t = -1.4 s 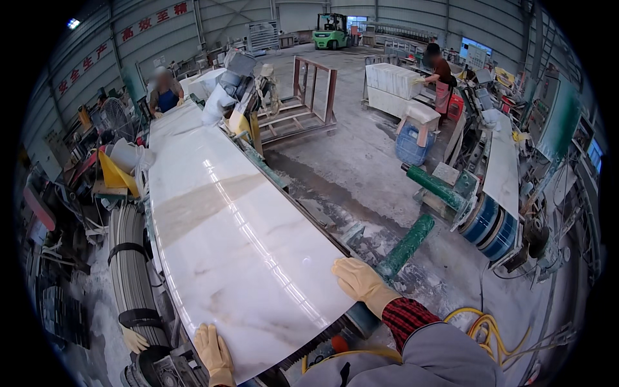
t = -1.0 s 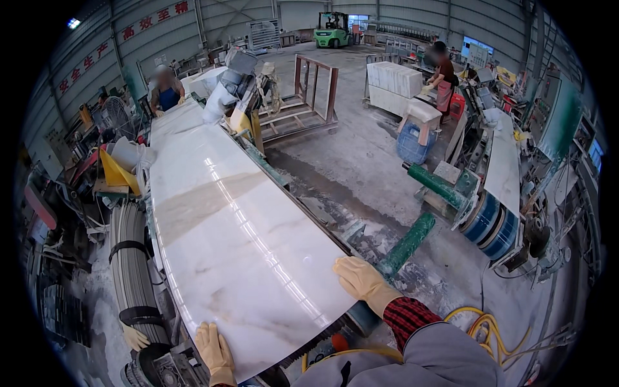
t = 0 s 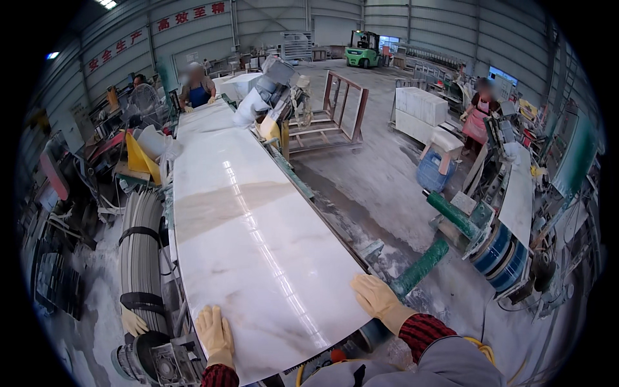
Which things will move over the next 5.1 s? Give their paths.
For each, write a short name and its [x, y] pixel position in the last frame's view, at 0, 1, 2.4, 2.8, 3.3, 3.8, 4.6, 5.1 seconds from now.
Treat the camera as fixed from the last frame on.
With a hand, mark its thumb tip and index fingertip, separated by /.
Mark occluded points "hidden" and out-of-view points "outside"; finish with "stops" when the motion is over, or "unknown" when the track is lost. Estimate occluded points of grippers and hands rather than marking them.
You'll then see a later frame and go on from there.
white polished marble tile: [282, 306] [286, 314] [286, 311] [288, 314] [289, 314] [289, 316] [291, 317] [296, 321]
right hand: [357, 295]/[353, 283] [346, 284]/[343, 273] [342, 286]/[340, 275] [344, 287]/[341, 277] [346, 288]/[343, 278] [347, 288]/[345, 279] [350, 291]/[347, 282] [365, 303]/[363, 292]

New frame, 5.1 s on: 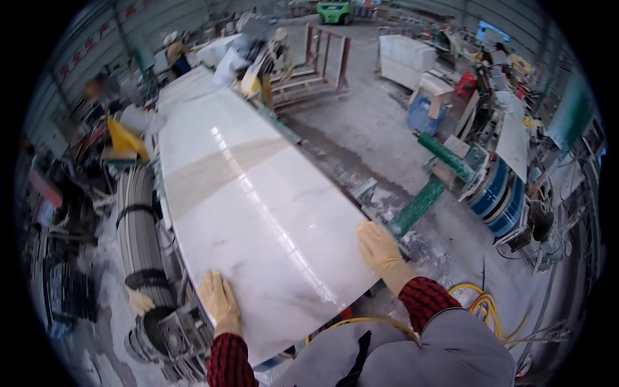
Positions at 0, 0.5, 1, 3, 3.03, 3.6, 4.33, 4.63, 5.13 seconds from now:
white polished marble tile: [295, 270] [300, 282] [310, 286] [483, 227] [483, 226] [489, 210] [491, 201] [493, 199] [495, 195]
left hand: [225, 283]/[217, 272] [229, 283]/[219, 272] [240, 300]/[227, 287] [461, 213]/[446, 221] [461, 211]/[447, 219] [469, 195]/[460, 207] [473, 187]/[463, 197] [475, 187]/[463, 196] [476, 188]/[464, 190]
right hand: [362, 245]/[360, 233] [369, 304]/[367, 298] [343, 313]/[341, 317] [503, 229]/[497, 231] [503, 227]/[497, 230] [501, 235]/[495, 239] [501, 237]/[493, 243] [502, 236]/[495, 243] [505, 234]/[503, 243]

